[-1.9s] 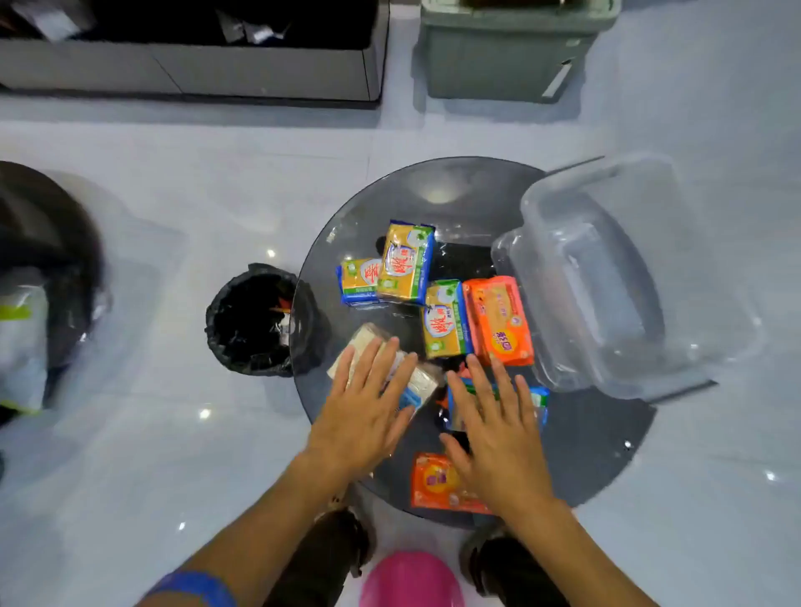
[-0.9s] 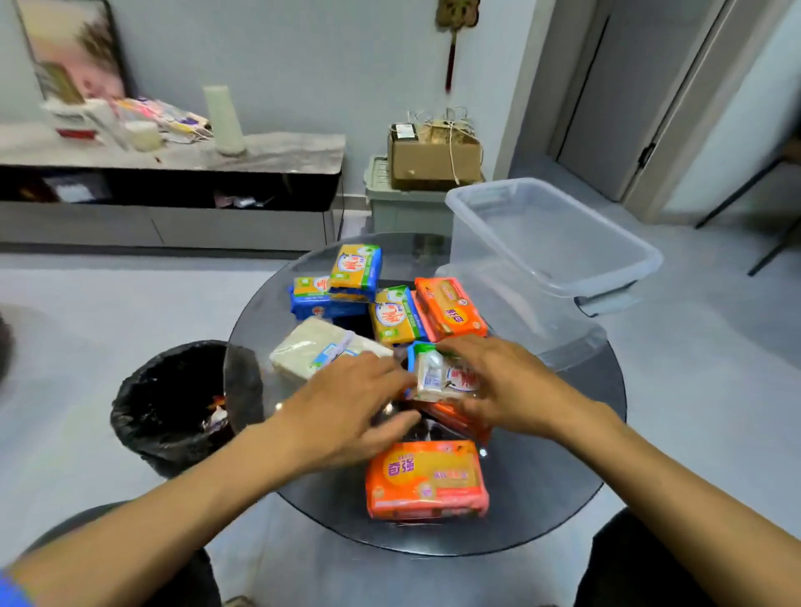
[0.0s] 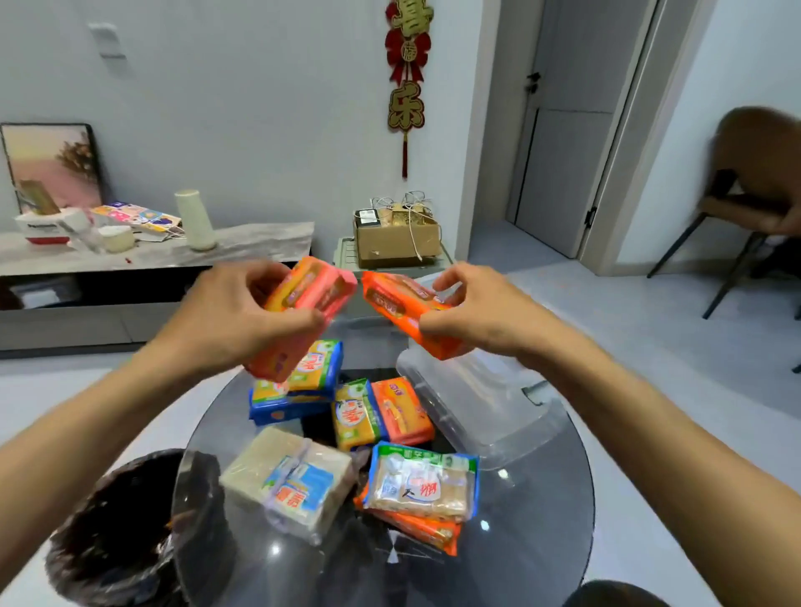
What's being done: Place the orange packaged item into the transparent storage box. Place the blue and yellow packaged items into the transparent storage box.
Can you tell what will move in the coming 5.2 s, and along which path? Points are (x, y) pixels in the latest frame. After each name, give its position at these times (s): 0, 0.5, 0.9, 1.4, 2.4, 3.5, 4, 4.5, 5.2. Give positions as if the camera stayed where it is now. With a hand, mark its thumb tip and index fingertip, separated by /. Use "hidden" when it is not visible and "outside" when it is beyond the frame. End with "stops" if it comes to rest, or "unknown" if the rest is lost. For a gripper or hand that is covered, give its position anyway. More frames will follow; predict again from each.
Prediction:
orange and pink soap pack: (300, 313) (468, 330) (472, 369) (472, 380) stops
orange soap pack: (411, 313) (507, 367) (499, 401) (505, 407) stops
orange and pink soap pack: (402, 409) (402, 409) (402, 409) (402, 409) (382, 390) (477, 369) (477, 359) (447, 334) (455, 338)
blue and yellow soap pack: (313, 368) (313, 368) (313, 368) (313, 368) (319, 343) (444, 349) (470, 341) (468, 349) hidden
left hand: (333, 310)/(319, 285) (501, 335)/(472, 315) (488, 386)/(465, 367) (430, 300)/(436, 292) (326, 353)/(305, 332) (458, 354)/(460, 336) (381, 309)/(385, 305) (330, 354)/(330, 336) (285, 408)/(271, 377)
right hand: (426, 328)/(436, 290) (525, 360)/(493, 351) (516, 393)/(502, 393) (488, 338)/(472, 327) (374, 405)/(397, 374) (501, 379)/(487, 364) (485, 371)/(455, 345) (458, 353)/(439, 323) (327, 413)/(356, 389)

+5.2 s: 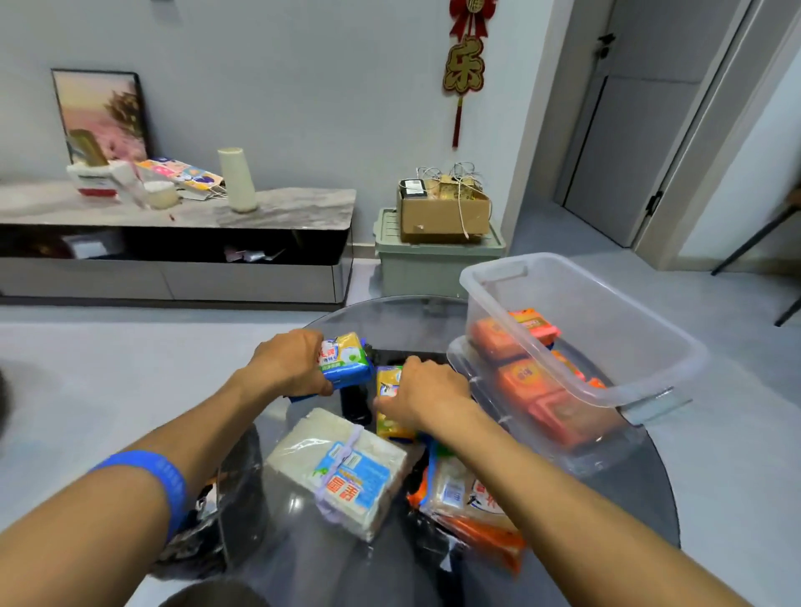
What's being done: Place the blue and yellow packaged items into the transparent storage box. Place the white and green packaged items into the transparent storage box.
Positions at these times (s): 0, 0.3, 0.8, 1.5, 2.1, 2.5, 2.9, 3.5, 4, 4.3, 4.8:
blue and yellow soap pack: (333, 363) (306, 302) (554, 260) (555, 352) (552, 357) (552, 357) (552, 357) hidden hidden hidden hidden
yellow, green and blue soap pack: (394, 400) (392, 385) (637, 329) (578, 388) (589, 388) (589, 388) (589, 388) (589, 388) (589, 388) hidden hidden
white soap multipack with blue label: (338, 469) (338, 469) (338, 469) (338, 469) (346, 475) (353, 454) (535, 203) (563, 282) (589, 278) (609, 283) (403, 411)
clear soap pack with green and blue trim: (466, 492) (466, 492) (466, 492) (466, 492) (454, 473) (450, 484) (611, 274) (572, 331) (581, 322) (589, 357) (593, 377)
orange soap pack: (473, 533) (473, 533) (473, 533) (464, 528) (455, 523) (442, 527) (620, 302) (574, 332) (587, 331) stops
left hand: (332, 389)/(318, 354) (313, 332)/(283, 304) (561, 294)/(536, 275) (547, 370)/(523, 348) (320, 516)/(393, 437) (349, 504)/(384, 432) (539, 232)/(520, 196) (548, 295)/(531, 277) (543, 308)/(528, 292) (539, 348)/(532, 298) (510, 301)/(499, 261)
right hand: (380, 401)/(409, 376) (366, 391)/(407, 356) (670, 354)/(638, 309) (601, 386)/(582, 387) (458, 555)/(455, 451) (462, 557)/(463, 466) (639, 338)/(595, 247) (592, 358)/(552, 300) (599, 362)/(555, 299) (620, 373)/(553, 340) (592, 352)/(580, 341)

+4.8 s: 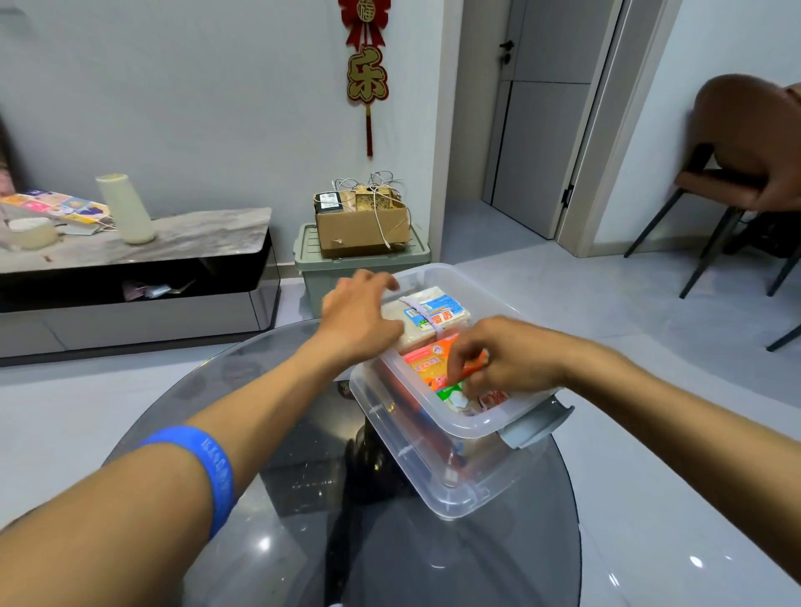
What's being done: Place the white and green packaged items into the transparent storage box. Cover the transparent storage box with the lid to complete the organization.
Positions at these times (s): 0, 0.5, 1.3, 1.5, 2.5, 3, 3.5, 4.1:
clear soap pack with green and blue trim: (476, 395) (387, 397) stops
transparent storage box: (457, 379) (438, 363) (251, 467) (254, 471) (306, 447) (306, 447) (314, 446) (316, 455)
transparent box lid: (444, 457) (444, 457) (444, 457) (444, 457) (341, 342) (294, 389) (311, 384) (309, 393)
left hand: (394, 321)/(381, 279) (395, 375)/(393, 357) (178, 478)/(132, 447) (163, 526)/(211, 485) (268, 444)/(294, 422) (184, 394)/(184, 362) (196, 423)/(181, 382) (175, 408)/(179, 380)
right hand: (474, 368)/(461, 357) (512, 338)/(510, 329) (390, 375)/(373, 411) (400, 492)/(420, 481) (420, 418)/(419, 394) (349, 415)/(349, 422) (407, 361)/(431, 371) (424, 367)/(433, 384)

